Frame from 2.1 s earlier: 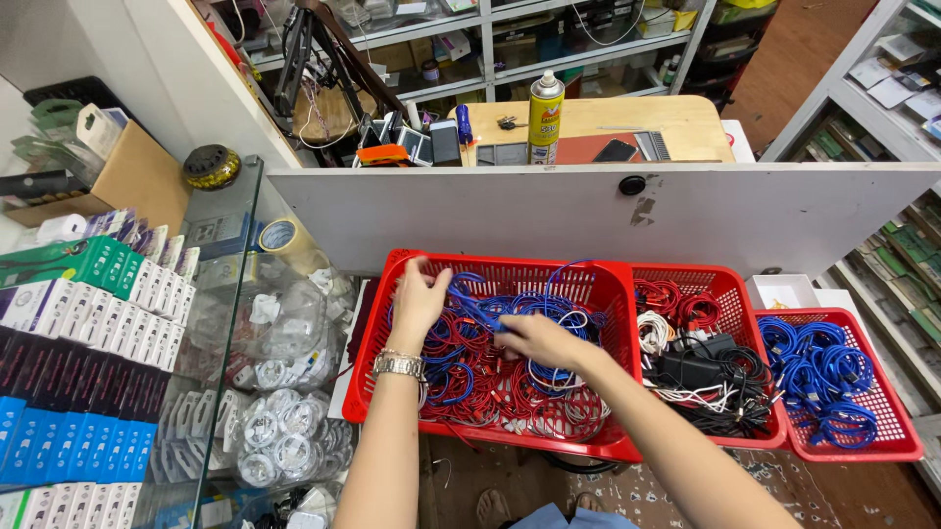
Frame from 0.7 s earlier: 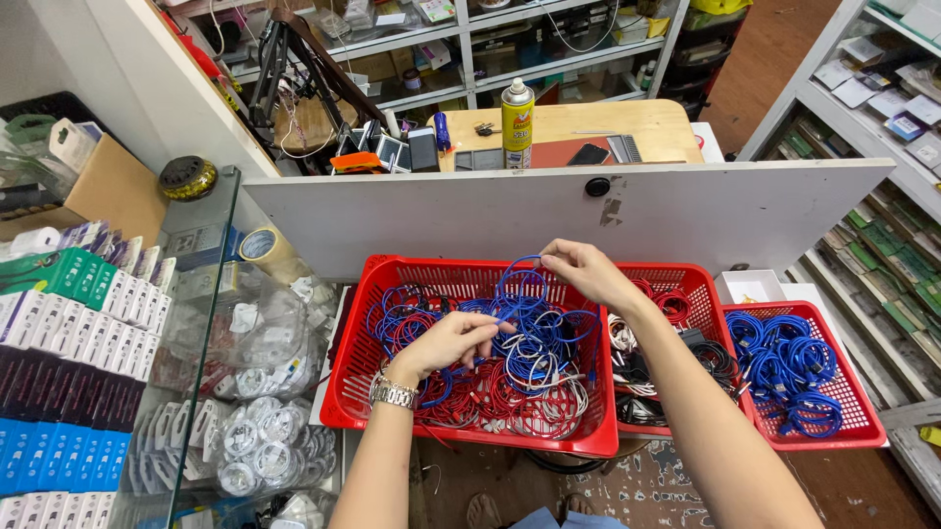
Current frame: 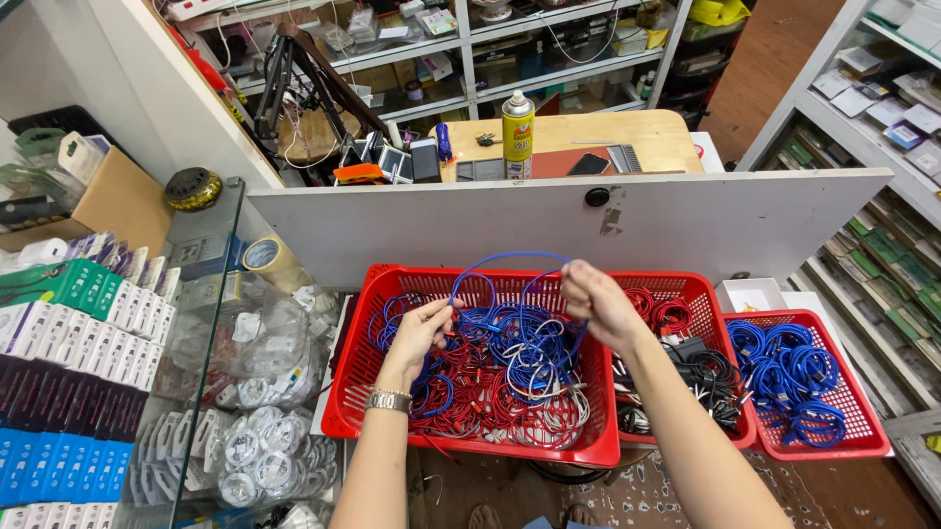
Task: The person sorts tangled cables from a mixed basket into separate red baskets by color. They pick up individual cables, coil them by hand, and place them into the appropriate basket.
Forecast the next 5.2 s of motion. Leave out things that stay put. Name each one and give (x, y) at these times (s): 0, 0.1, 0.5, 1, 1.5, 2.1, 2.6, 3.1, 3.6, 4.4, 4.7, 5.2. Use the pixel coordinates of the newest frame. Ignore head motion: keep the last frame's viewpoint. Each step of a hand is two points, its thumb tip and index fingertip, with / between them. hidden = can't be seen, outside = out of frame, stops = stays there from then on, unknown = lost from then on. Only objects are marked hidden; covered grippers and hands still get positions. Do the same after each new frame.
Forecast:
blue USB cable: (507, 254) (521, 243) (511, 278) (504, 288) (493, 272) (450, 299) (494, 289) (444, 325) (472, 289) (488, 325) (443, 259) (452, 301)
left hand: (450, 308)/(463, 303) (449, 320)/(462, 319) (476, 310)/(489, 313) (409, 292)/(425, 290) (473, 308)/(479, 329) (460, 305)/(455, 312) (489, 291)/(506, 308) (459, 348)/(434, 324) (422, 331)/(409, 355) (474, 328)/(462, 358) (410, 232)/(423, 230) (457, 318)/(444, 309)
right hand: (579, 270)/(567, 278) (580, 256)/(576, 253) (497, 314)/(494, 300) (559, 295)/(581, 314) (536, 255)/(528, 256) (491, 322)/(486, 332) (512, 280)/(504, 285) (530, 350)/(537, 353) (601, 257)/(586, 267) (557, 276)/(551, 288) (522, 316)/(518, 335) (562, 332)/(551, 335)

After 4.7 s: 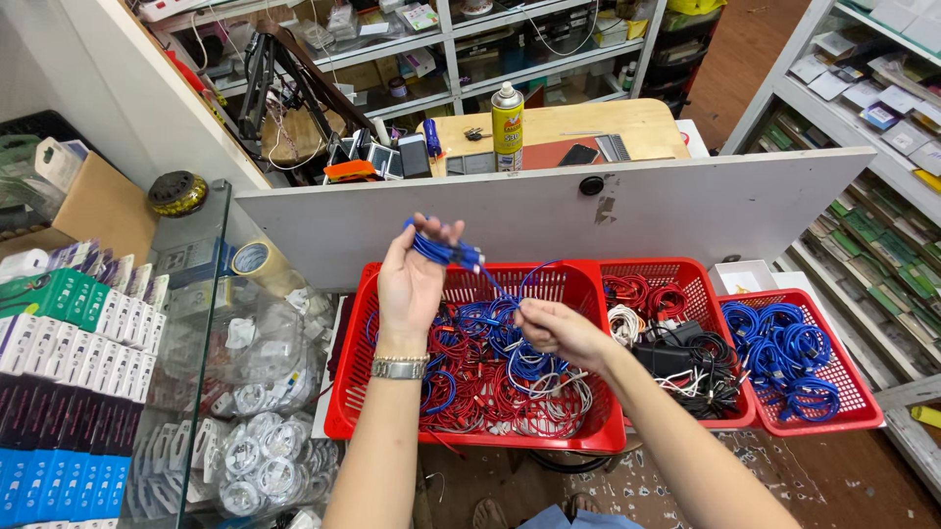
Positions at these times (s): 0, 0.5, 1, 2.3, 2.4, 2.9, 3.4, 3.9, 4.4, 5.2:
blue USB cable: (444, 251) (453, 294) (458, 261) (504, 324) (507, 324) (520, 304) (547, 309) (556, 307) (596, 309) (693, 337)
left hand: (411, 224)/(424, 222) (459, 310)/(446, 302) (440, 236)/(457, 244) (502, 299)/(502, 324) (504, 297)/(504, 319) (513, 303)/(519, 303) (538, 311)/(546, 312) (549, 309)/(547, 291) (593, 306)/(595, 290) (694, 327)/(697, 313)
right hand: (525, 306)/(522, 324) (564, 320)/(553, 323) (507, 350)/(499, 357) (526, 308)/(509, 295) (527, 306)/(506, 297) (543, 308)/(535, 293) (554, 317)/(552, 298) (562, 313)/(567, 284) (606, 323)/(616, 285) (704, 340)/(697, 315)

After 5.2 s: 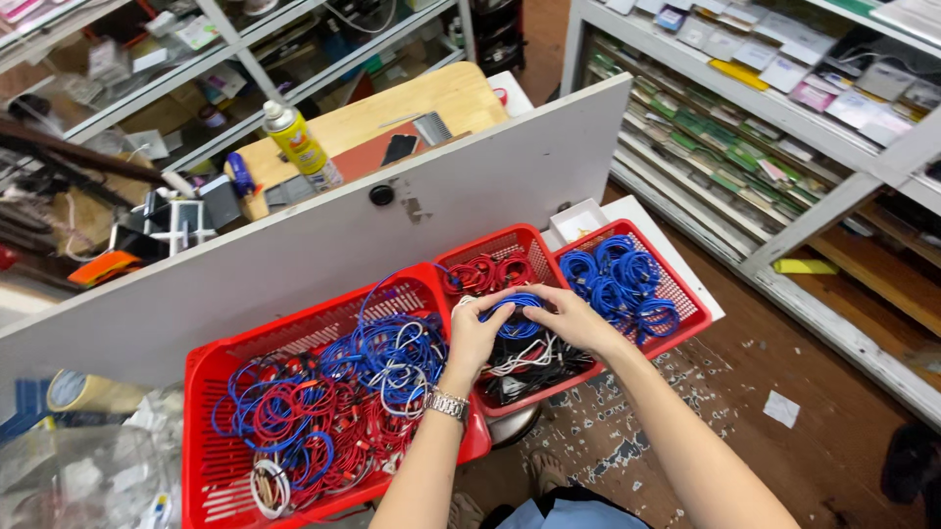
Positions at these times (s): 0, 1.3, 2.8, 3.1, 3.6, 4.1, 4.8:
blue USB cable: (516, 313) (574, 274) hidden hidden hidden hidden hidden
red USB cable: hidden hidden (260, 370) (260, 364) (292, 347) (314, 320) (316, 323)
left hand: (511, 305)/(513, 287) (575, 293)/(569, 291) (198, 359)/(208, 351) (224, 354)/(246, 346) (206, 388)/(204, 411) (351, 358)/(349, 349) (350, 364)/(356, 362)
right hand: (525, 313)/(516, 289) (568, 273)/(567, 268) (325, 372)/(330, 364) (301, 358)/(303, 346) (363, 327)/(373, 341) (324, 327)/(322, 330) (345, 319)/(342, 319)

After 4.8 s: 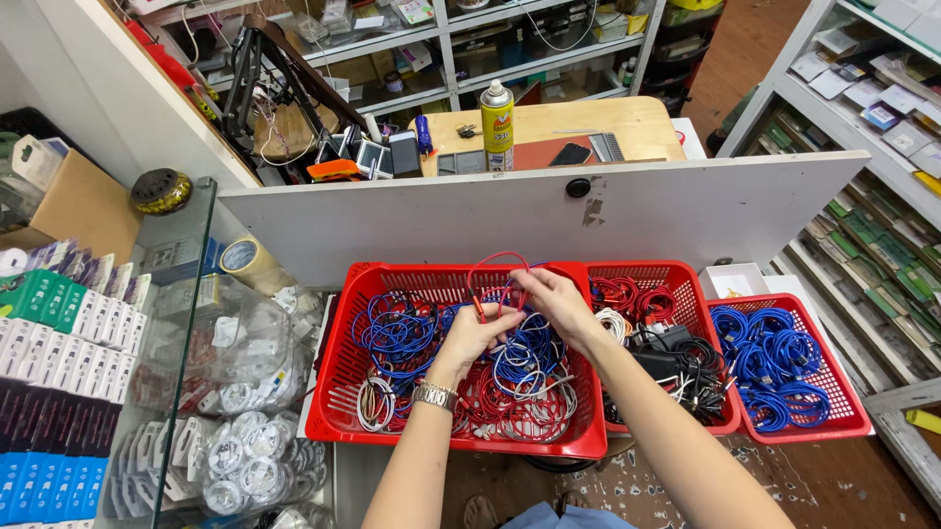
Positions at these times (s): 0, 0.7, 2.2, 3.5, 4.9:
red USB cable: (497, 272) (475, 278) (517, 304) (517, 312) (522, 274)
left hand: (518, 318)/(519, 319) (419, 283)/(431, 291) (520, 296)/(518, 287) (508, 281)/(511, 285) (510, 289)/(516, 313)
right hand: (522, 279)/(512, 278) (619, 268)/(610, 261) (521, 298)/(512, 291) (528, 306)/(513, 325) (536, 283)/(525, 281)

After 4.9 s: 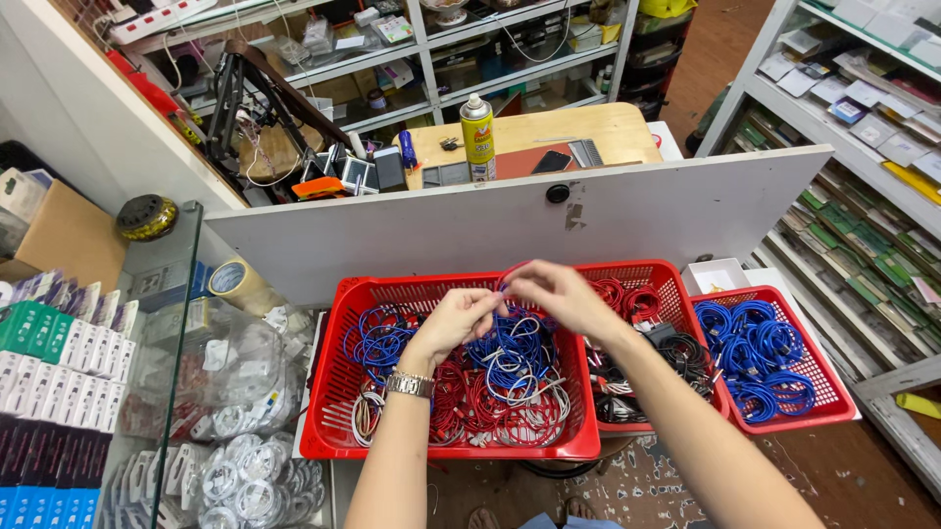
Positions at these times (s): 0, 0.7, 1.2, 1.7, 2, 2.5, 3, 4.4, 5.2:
red USB cable: (509, 279) (504, 254) (490, 314) (506, 291) (551, 299) (532, 277) (497, 279) (465, 243) (474, 280)
left hand: (497, 295)/(504, 318) (392, 269)/(409, 279) (474, 283)/(478, 295) (495, 279)/(501, 290) (451, 267)/(463, 280) (466, 305)/(476, 316) (472, 283)/(479, 305) (479, 248)/(491, 248) (493, 288)/(486, 295)
right hand: (522, 287)/(512, 286) (614, 306)/(612, 325) (538, 326)/(521, 321) (523, 315)/(510, 316) (616, 327)/(604, 332) (564, 271)/(558, 264) (513, 266)/(506, 270) (489, 336)/(478, 347) (517, 330)/(515, 340)

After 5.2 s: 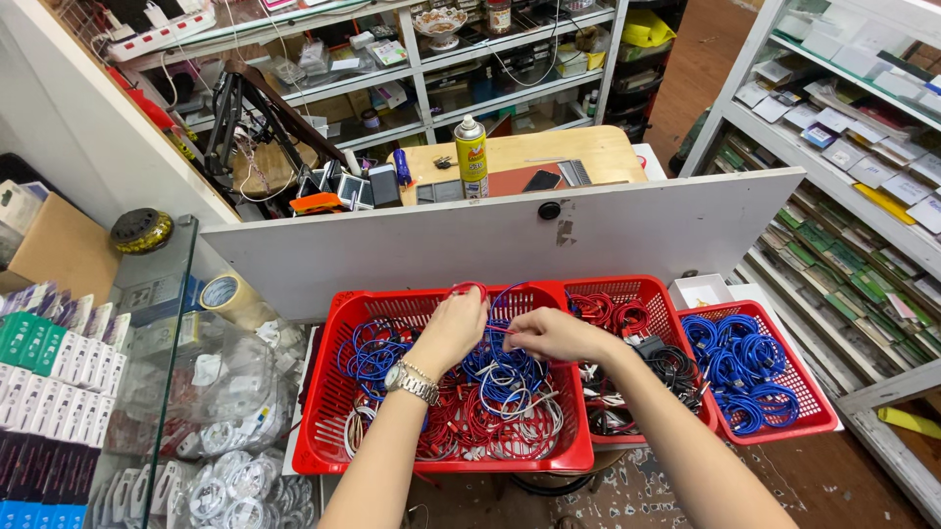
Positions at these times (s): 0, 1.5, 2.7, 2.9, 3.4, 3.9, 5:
red USB cable: (469, 292) (407, 321) (430, 346) (425, 318) (425, 311) (454, 282) (494, 319)
left hand: (488, 300)/(480, 307) (388, 293)/(388, 314) (431, 351)/(418, 368) (400, 287)/(400, 312) (437, 306)/(434, 327) (472, 290)/(472, 299) (495, 316)/(497, 301)
right hand: (511, 341)/(509, 350) (629, 282)/(624, 270) (575, 284)/(571, 282) (538, 309)/(544, 304) (492, 326)/(488, 335) (465, 357)/(457, 363) (510, 298)/(501, 298)

